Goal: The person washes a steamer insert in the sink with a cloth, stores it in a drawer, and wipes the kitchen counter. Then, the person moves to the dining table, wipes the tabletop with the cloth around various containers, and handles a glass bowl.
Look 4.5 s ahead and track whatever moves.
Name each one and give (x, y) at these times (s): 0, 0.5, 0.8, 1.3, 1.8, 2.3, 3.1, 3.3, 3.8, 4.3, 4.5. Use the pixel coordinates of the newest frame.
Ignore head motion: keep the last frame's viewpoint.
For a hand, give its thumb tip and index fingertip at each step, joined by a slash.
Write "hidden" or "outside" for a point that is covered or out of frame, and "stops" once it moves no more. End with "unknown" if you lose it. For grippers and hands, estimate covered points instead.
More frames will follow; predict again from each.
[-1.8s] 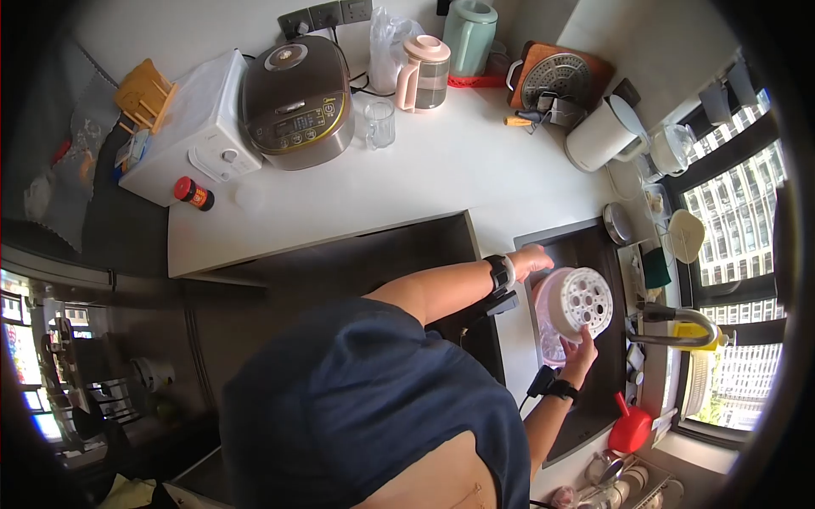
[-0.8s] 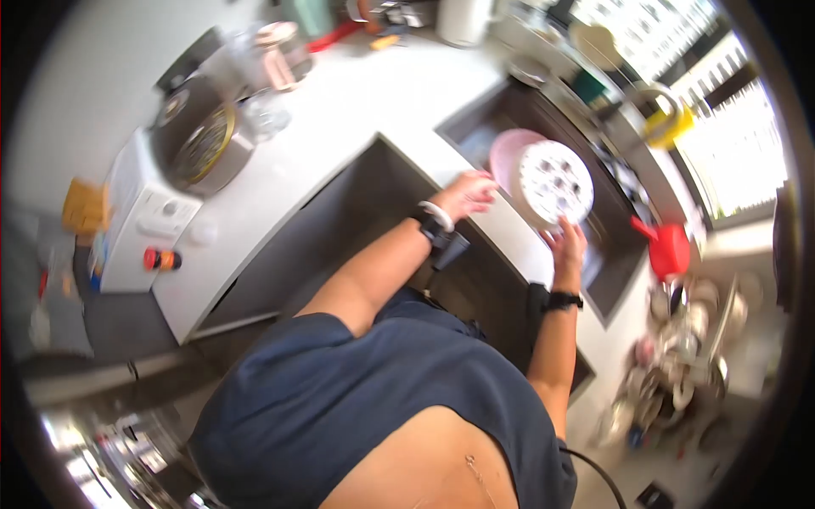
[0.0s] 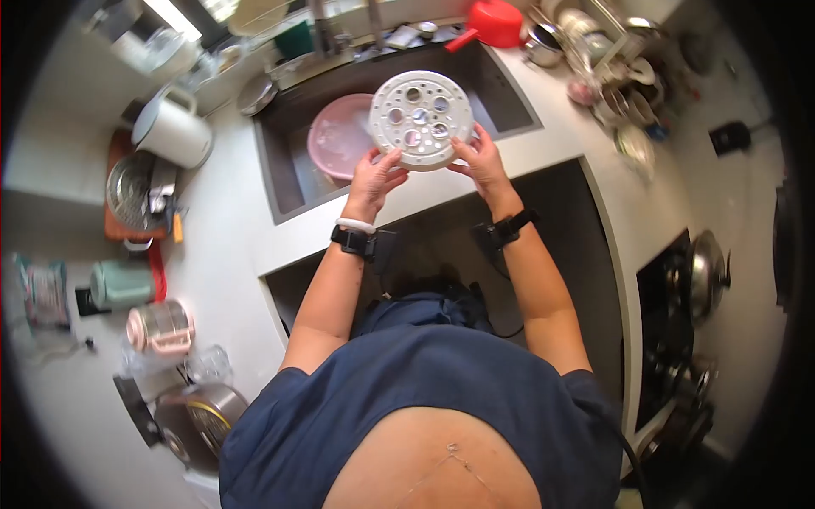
white perforated steamer insert: (422, 120) (472, 166) (504, 224) (560, 393) (561, 406) (561, 375) (556, 348) (554, 350) (549, 350) (538, 362) (534, 371)
gray drawer with wire rack: hidden (572, 348) (572, 348) (572, 348) (572, 348) (572, 348) (572, 348) (570, 346) (558, 348) (537, 343) (533, 343)
left hand: (398, 151)/(389, 146) (432, 177)/(434, 170) (454, 233)/(462, 199) (546, 378)/(567, 392) (561, 381)/(575, 388) (554, 354)/(559, 336) (544, 341)/(544, 329) (545, 344)/(544, 327) (540, 344)/(538, 329) (533, 348)/(533, 342) (532, 358)/(532, 349)
right hand: (453, 140)/(469, 124) (489, 206)/(499, 200) (497, 269)/(501, 258) (573, 420)/(561, 401) (559, 429)/(556, 417) (564, 399)/(563, 389) (566, 357)/(564, 350) (567, 357)/(566, 351) (556, 358)/(552, 353) (522, 367)/(515, 363) (516, 372)/(512, 365)

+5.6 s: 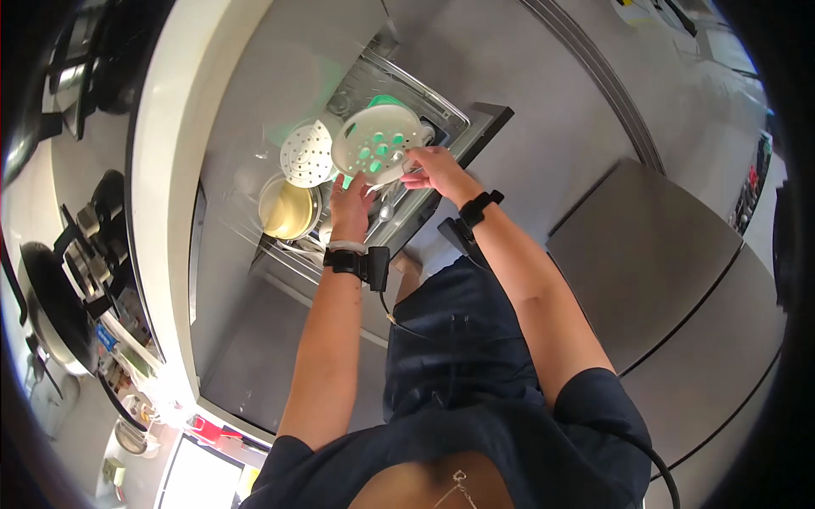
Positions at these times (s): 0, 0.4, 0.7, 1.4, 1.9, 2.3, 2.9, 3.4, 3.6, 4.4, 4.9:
white perforated steamer insert: (378, 144) (365, 100) (346, 89) (349, 86) (349, 86) (349, 86) hidden hidden hidden hidden hidden
gray drawer with wire rack: (369, 191) (369, 191) (369, 191) (369, 191) (369, 191) (358, 189) (370, 226) (360, 275) (360, 275) hidden hidden
left hand: (361, 175)/(347, 172) (363, 204)/(361, 197) (363, 217)/(363, 211) (360, 218)/(361, 211) (352, 246)/(355, 238) (351, 267)/(354, 258) (384, 312)/(385, 303) (366, 397)/(368, 384) (347, 434)/(347, 423) outside/(423, 508) (427, 503)/(425, 501)
right hand: (408, 151)/(405, 159) (386, 119)/(383, 121) (366, 105)/(367, 101) (380, 124)/(379, 120) (394, 225)/(401, 237) (401, 241)/(402, 243) (397, 245)/(395, 241) (408, 351)/(404, 340) (385, 393)/(381, 382) (391, 498)/(390, 493) (390, 496)/(391, 488)

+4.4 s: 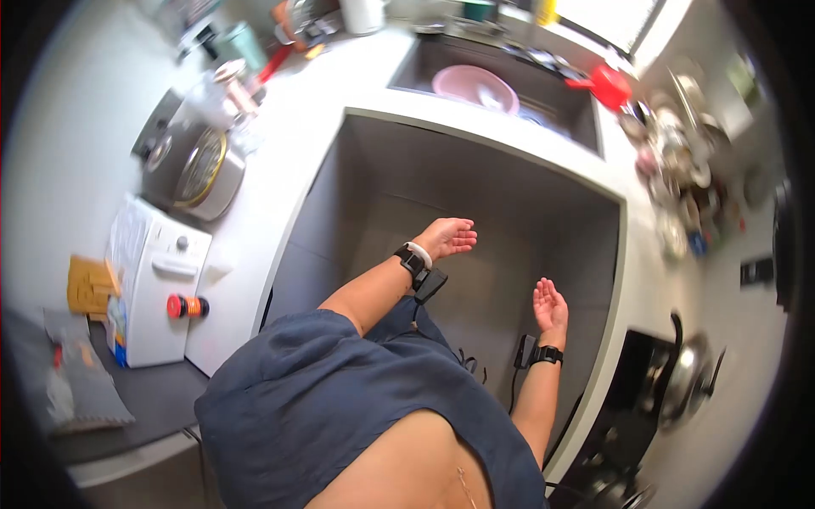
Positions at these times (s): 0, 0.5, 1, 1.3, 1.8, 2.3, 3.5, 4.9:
left hand: (469, 225)/(471, 224) (399, 156)/(402, 156) (321, 169)/(324, 170) (310, 190)/(312, 192) (276, 190)/(276, 186) (213, 215)/(218, 209) (245, 260)/(247, 257) (250, 234)/(254, 231)
right hand: (553, 286)/(548, 280) (482, 179)/(475, 178) (376, 143)/(368, 150) (343, 157)/(336, 168) (301, 164)/(294, 177) (234, 209)/(232, 221) (262, 219)/(262, 226) (288, 215)/(296, 210)

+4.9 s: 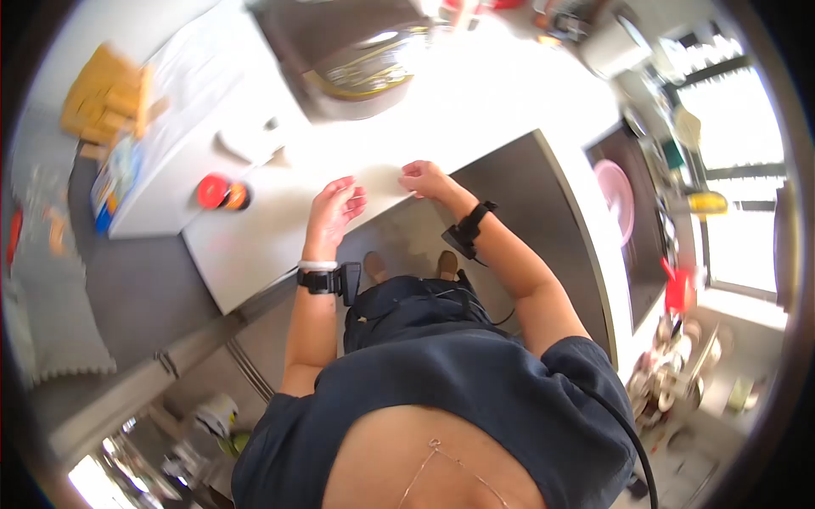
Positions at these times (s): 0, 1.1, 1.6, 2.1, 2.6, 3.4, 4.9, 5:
white cleaning cloth: (613, 217) (613, 217) (613, 217) (609, 195) (586, 215) (637, 219) (627, 217) (626, 216)
left hand: (350, 187)/(354, 181) (654, 198)/(652, 198) (631, 188)/(622, 188) (627, 185)/(628, 192) (614, 200)/(596, 199) (664, 215)/(663, 211) (657, 209)/(649, 214) (657, 209)/(648, 213)
right hand: (399, 179)/(405, 171) (639, 222)/(632, 222) (608, 218)/(608, 221) (631, 183)/(625, 187) (606, 213)/(604, 220) (670, 216)/(654, 206) (639, 209)/(639, 208) (639, 210)/(638, 209)

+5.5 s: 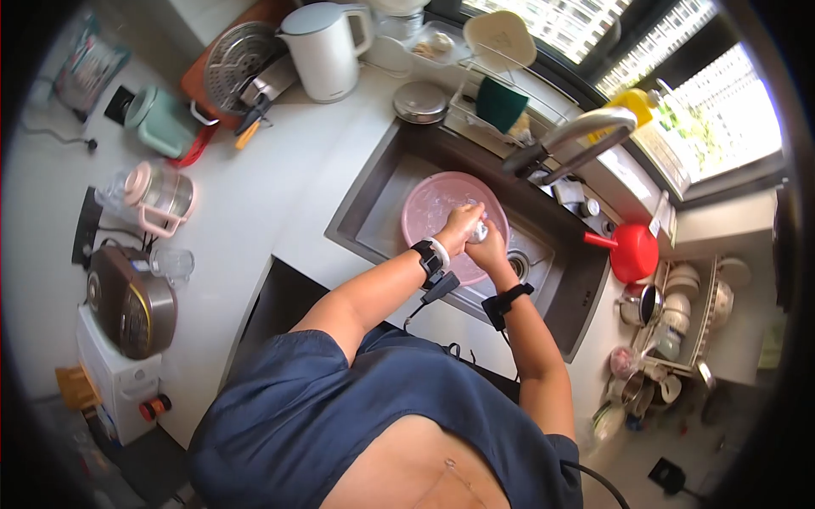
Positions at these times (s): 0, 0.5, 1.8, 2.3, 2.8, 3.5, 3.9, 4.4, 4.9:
white cleaning cloth: (478, 232) (472, 225) (219, 398) (194, 373) (195, 401) (188, 402) (183, 427) stops
left hand: (482, 204)/(485, 217) (464, 233)/(458, 227) (199, 437)/(195, 437) (195, 404)/(188, 400) (202, 425)/(199, 424) (194, 430)/(191, 428) (198, 450)/(186, 444) (197, 451)/(188, 447) (203, 441)/(196, 438)
right hand: (464, 240)/(479, 222) (461, 251)/(462, 233) (218, 357)/(221, 355) (188, 365)/(175, 348) (196, 414)/(185, 403) (187, 409)/(172, 400) (187, 433)/(167, 422) (176, 436)/(168, 436) (189, 437)/(186, 438)

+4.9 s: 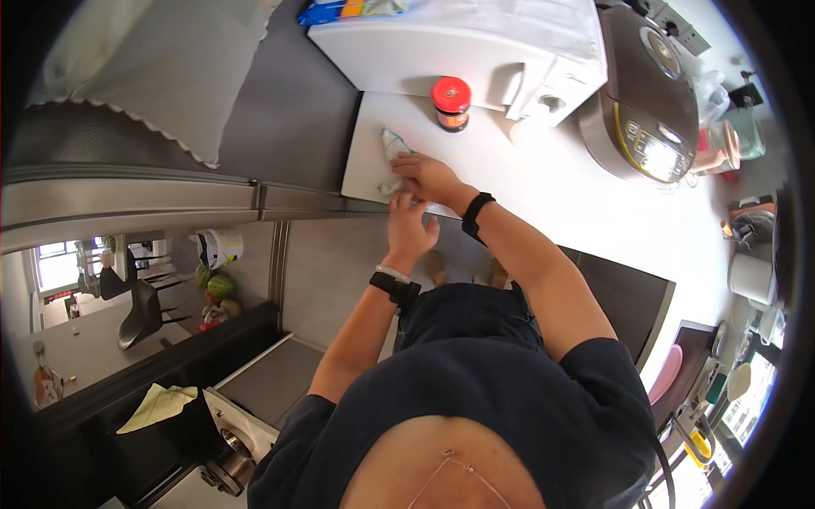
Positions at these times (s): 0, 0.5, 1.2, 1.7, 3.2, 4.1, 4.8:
white cleaning cloth: (396, 159) (584, 193) (584, 199) (486, 129) (526, 180) (446, 166) (615, 205)
sauce jar with red lid: (451, 103) (451, 103) (446, 102) (408, 112) (376, 99) stops
left hand: (432, 218)/(430, 203) (575, 251)/(584, 242) (471, 114)/(442, 89) (424, 112)/(390, 88) (395, 96)/(361, 77) (410, 130)/(411, 118) (546, 178)/(556, 176)
right hand: (408, 180)/(397, 171) (584, 211)/(582, 198) (559, 230)/(574, 207) (478, 151)/(488, 125) (537, 213)/(527, 198) (437, 200)/(428, 183) (616, 228)/(616, 211)

